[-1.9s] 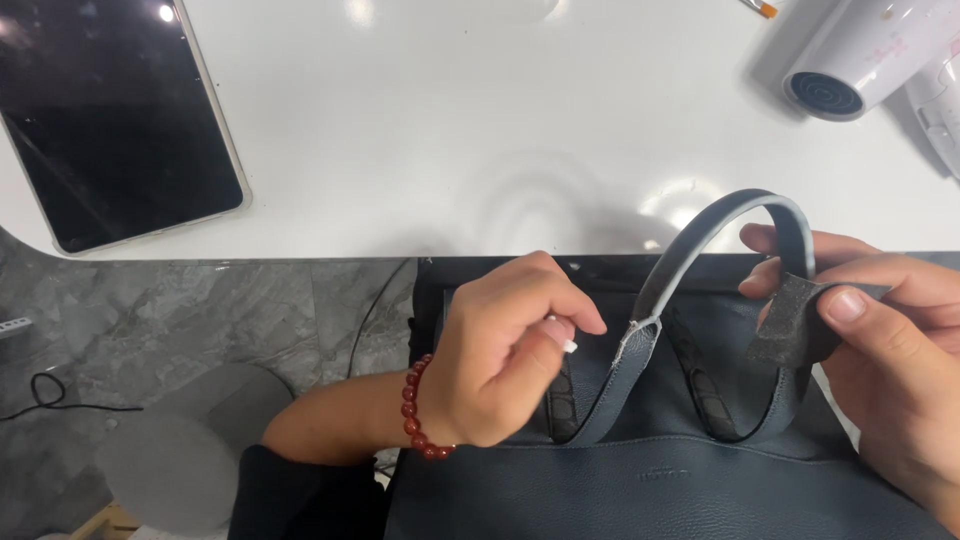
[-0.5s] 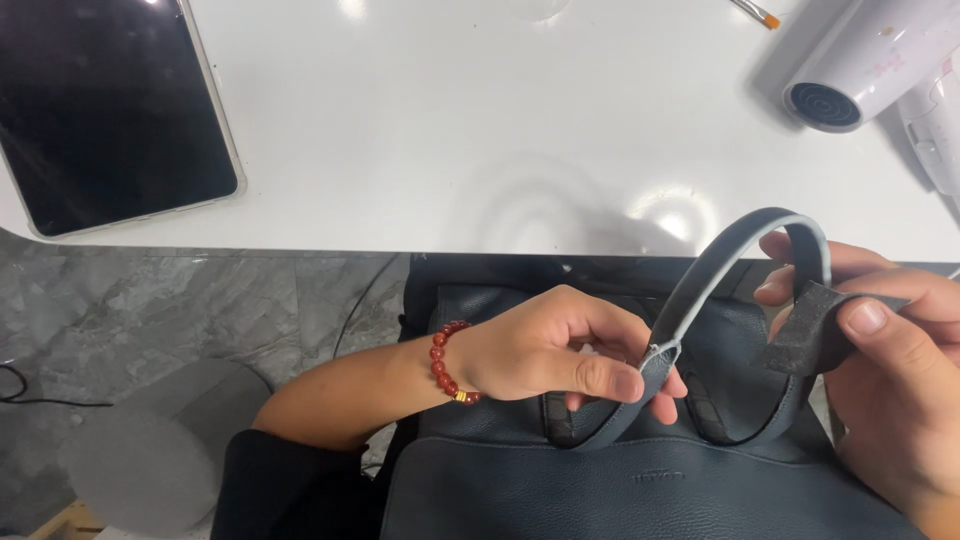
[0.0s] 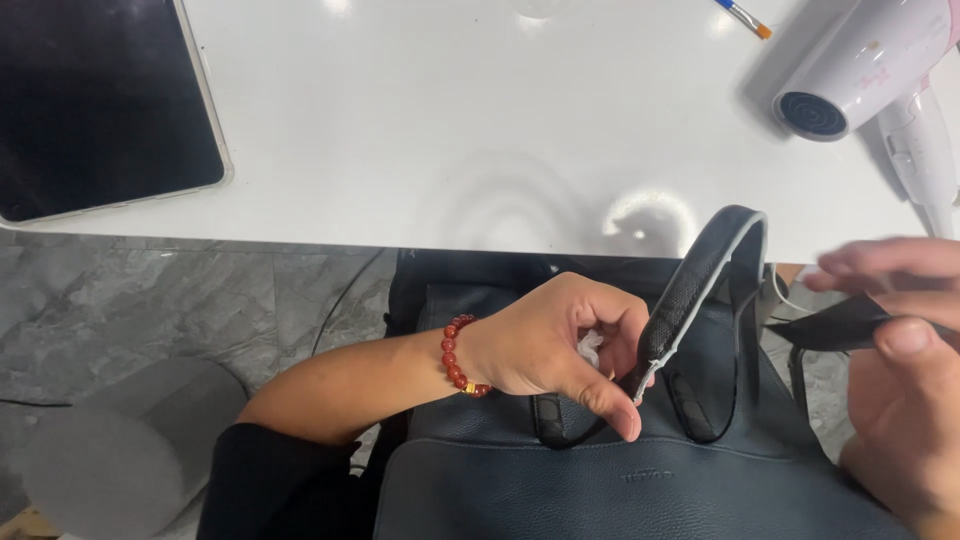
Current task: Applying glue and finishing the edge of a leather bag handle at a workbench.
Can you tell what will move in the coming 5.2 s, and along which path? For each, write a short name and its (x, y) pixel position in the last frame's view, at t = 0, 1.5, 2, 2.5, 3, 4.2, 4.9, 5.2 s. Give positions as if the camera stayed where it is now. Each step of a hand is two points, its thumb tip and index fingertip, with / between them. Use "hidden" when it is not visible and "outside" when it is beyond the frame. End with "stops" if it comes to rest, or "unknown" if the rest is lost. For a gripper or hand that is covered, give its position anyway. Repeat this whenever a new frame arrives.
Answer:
dark blue leather bag: (638, 450) (645, 451) (649, 453) (649, 452) (654, 453) (677, 448) (664, 454) (662, 457)
crumpled white tissue: (590, 349) (589, 353) (587, 361) (589, 362) (589, 362) (586, 359) (591, 382) (591, 386)
grey sandpaper piece with yellow backing: (833, 326) (744, 371) (735, 374) (727, 377) (720, 380) hidden hidden hidden
left hand: (626, 426)/(620, 389) (643, 429)/(637, 389) (661, 440)/(638, 384) (660, 445)/(644, 388) (653, 442)/(642, 385) (640, 398)/(683, 318) (658, 431)/(689, 348) (659, 447)/(691, 353)
right hand: (882, 309)/(853, 305) (751, 398)/(766, 381) (701, 399)/(706, 364) (715, 382)/(744, 367) (705, 393)/(747, 376) (815, 297)/(870, 274) (679, 388)/(691, 359) (679, 403)/(686, 384)

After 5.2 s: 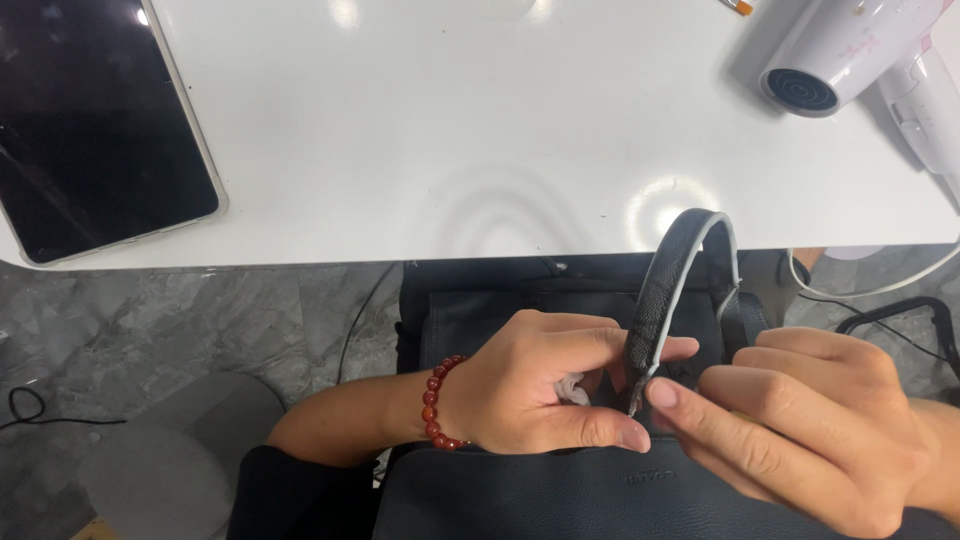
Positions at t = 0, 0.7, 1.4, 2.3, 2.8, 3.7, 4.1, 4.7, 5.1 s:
dark blue leather bag: (642, 457) (632, 456) (629, 452) (631, 453) (649, 439) (621, 449) (610, 447) (647, 435) (662, 435)
crumpled white tissue: (571, 388) (570, 380) (575, 383) (571, 374) hidden hidden hidden (558, 362) (559, 365)
grey sandpaper piece with yellow backing: hidden hidden hidden (725, 414) hidden hidden hidden (799, 425) (866, 382)
left hand: (639, 447)/(669, 352) (640, 449)/(670, 339) (655, 439)/(654, 338) (643, 437)/(658, 322) (595, 351)/(666, 313) (616, 356)/(666, 334) (621, 360)/(665, 340) (607, 387)/(659, 320) (597, 339)/(634, 308)
right hand: (659, 403)/(656, 384) (677, 440)/(673, 402) (686, 405)/(692, 390) (656, 413)/(681, 400) (675, 393)/(703, 384) (627, 435)/(637, 374) (626, 444)/(633, 395) (697, 410)/(742, 378) (766, 350)/(792, 309)

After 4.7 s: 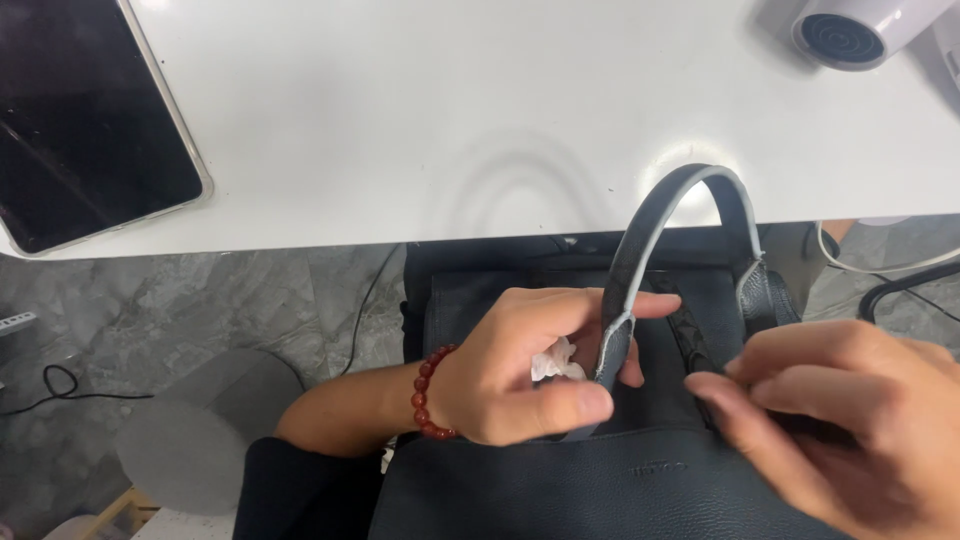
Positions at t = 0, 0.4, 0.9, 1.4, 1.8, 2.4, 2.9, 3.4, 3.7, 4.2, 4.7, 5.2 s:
dark blue leather bag: (648, 438) (665, 438) (663, 438) (662, 439) (660, 436) (666, 436) (670, 439) (668, 439) (671, 432) (664, 441) (621, 422) (628, 424)
crumpled white tissue: (555, 360) (556, 362) (557, 365) (556, 372) (559, 376) (518, 305) (490, 257) outside outside outside hidden hidden
grey sandpaper piece with yellow backing: (818, 428) (899, 374) (883, 342) (878, 334) (880, 337) (890, 345) (903, 334) (856, 295) (868, 288) outside (867, 44) (856, 343)
left hand: (605, 387)/(663, 314) (596, 336)/(637, 300) (582, 307)/(643, 308) (576, 330)/(639, 319) (588, 337)/(643, 322) (587, 345)/(607, 369) (504, 270)/(535, 232) outside (557, 339)/(604, 325) (584, 357)/(628, 315) (527, 341)/(604, 313) (591, 365)/(597, 366)
right hand: (706, 408)/(754, 376) (787, 338)/(818, 294) (763, 334)/(805, 228) (757, 329)/(799, 229) (758, 330)/(805, 226) (763, 334)/(810, 231) (773, 326)/(814, 225) (750, 311)/(775, 214) (760, 297)/(782, 192) outside outside (913, 262)/(885, 297)

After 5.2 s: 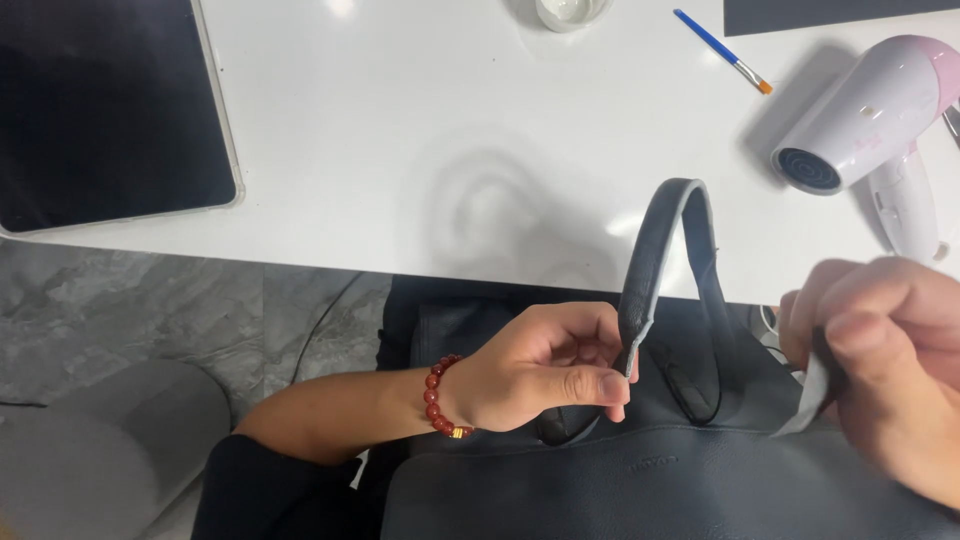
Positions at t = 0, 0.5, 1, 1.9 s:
dark blue leather bag: (645, 440) (635, 450) (635, 449) (628, 455)
grey sandpaper piece with yellow backing: (814, 382) (664, 403) (702, 435) (666, 441)
left hand: (616, 384)/(613, 386) (614, 374)/(628, 374) (625, 392)/(590, 387) (626, 407)/(575, 392)
right hand: (865, 325)/(832, 349) (668, 461)/(703, 405) (709, 434)/(720, 423) (647, 424)/(680, 416)

